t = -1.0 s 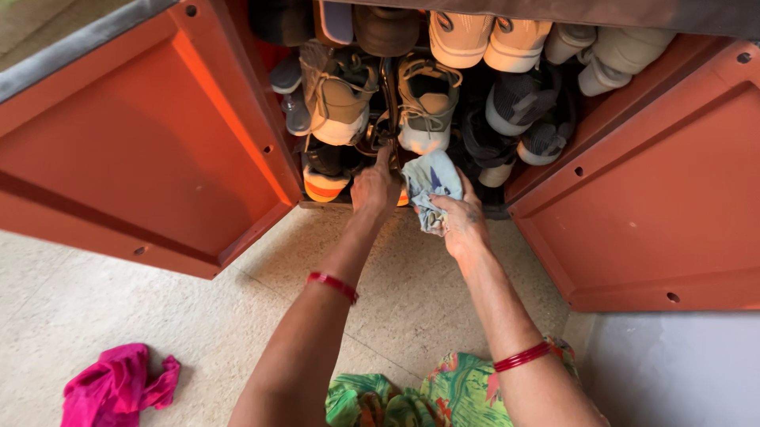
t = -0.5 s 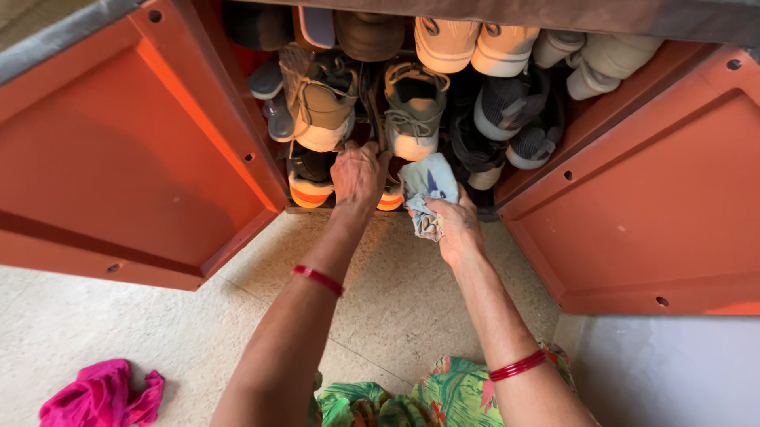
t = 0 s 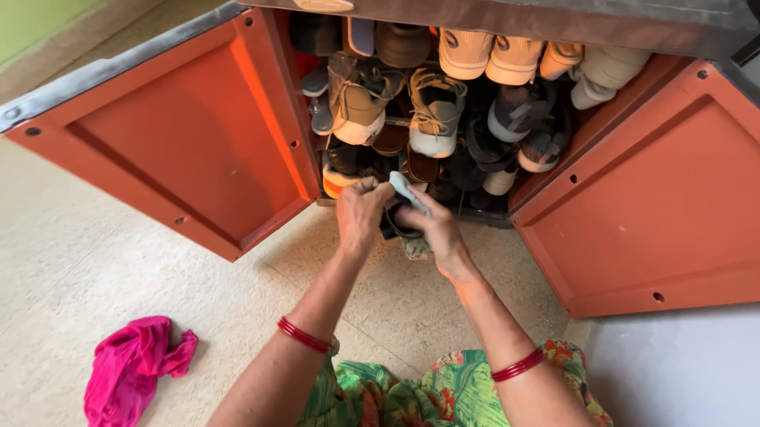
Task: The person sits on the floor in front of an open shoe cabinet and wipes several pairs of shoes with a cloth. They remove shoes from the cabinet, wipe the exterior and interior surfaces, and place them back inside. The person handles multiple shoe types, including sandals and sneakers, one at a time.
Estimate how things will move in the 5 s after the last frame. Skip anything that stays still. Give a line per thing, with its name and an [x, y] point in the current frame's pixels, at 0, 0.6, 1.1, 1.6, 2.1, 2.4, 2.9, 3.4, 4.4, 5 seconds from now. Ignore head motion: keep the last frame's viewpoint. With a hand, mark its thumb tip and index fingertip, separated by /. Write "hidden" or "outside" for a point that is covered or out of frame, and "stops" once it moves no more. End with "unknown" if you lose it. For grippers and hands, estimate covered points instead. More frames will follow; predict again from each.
light blue cloth: [411, 204] [442, 213] [435, 200] [425, 213] [415, 188] [428, 232] [430, 180] [474, 169] [467, 183] [439, 206]
black strappy sandal with tan insole: [393, 216] [379, 216] [446, 201] [385, 199] [411, 208] [382, 189] [435, 232] [436, 238] [433, 245] [412, 211]
left hand: [385, 189]/[386, 194] [364, 204]/[359, 214] [435, 239]/[427, 237] [368, 185]/[369, 203] [406, 203]/[398, 188] [370, 181]/[368, 183] [427, 216]/[415, 197] [424, 225]/[411, 218] [433, 227]/[412, 206] [400, 202]/[378, 193]
right hand: [401, 211]/[409, 184] [443, 209]/[446, 205] [434, 207]/[454, 189] [412, 226]/[425, 216] [421, 211]/[415, 181] [442, 242]/[421, 230] [431, 207]/[423, 182] [476, 199]/[464, 182] [482, 204]/[469, 169] [457, 218]/[437, 198]

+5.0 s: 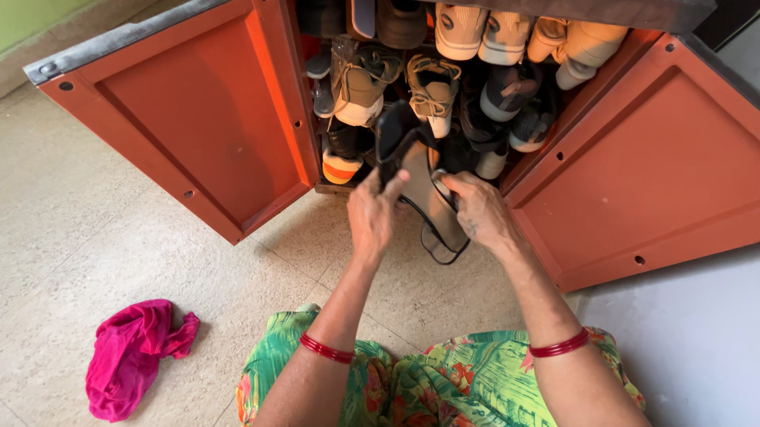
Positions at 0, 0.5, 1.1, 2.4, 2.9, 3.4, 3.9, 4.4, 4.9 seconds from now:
light blue cloth: [442, 181] [412, 197] [415, 185] [457, 149] [454, 181] [414, 192] [448, 142] [461, 152] [481, 146]
black strappy sandal with tan insole: [419, 180] [387, 164] [378, 166] [387, 170] [376, 162] [385, 162] [421, 184] [412, 177] [438, 199]
left hand: [408, 172]/[385, 169] [372, 161]/[371, 170] [367, 168]/[370, 177] [362, 163]/[365, 167] [352, 155]/[356, 162] [365, 163]/[365, 166] [402, 173]/[402, 173] [402, 173]/[392, 166] [428, 195]/[421, 185]
right hand: [458, 192]/[439, 174] [429, 213]/[405, 204] [421, 211]/[407, 187] [461, 179]/[451, 160] [472, 192]/[447, 183] [439, 204]/[407, 195] [460, 171]/[455, 134] [484, 169]/[465, 151] [502, 153]/[480, 137]

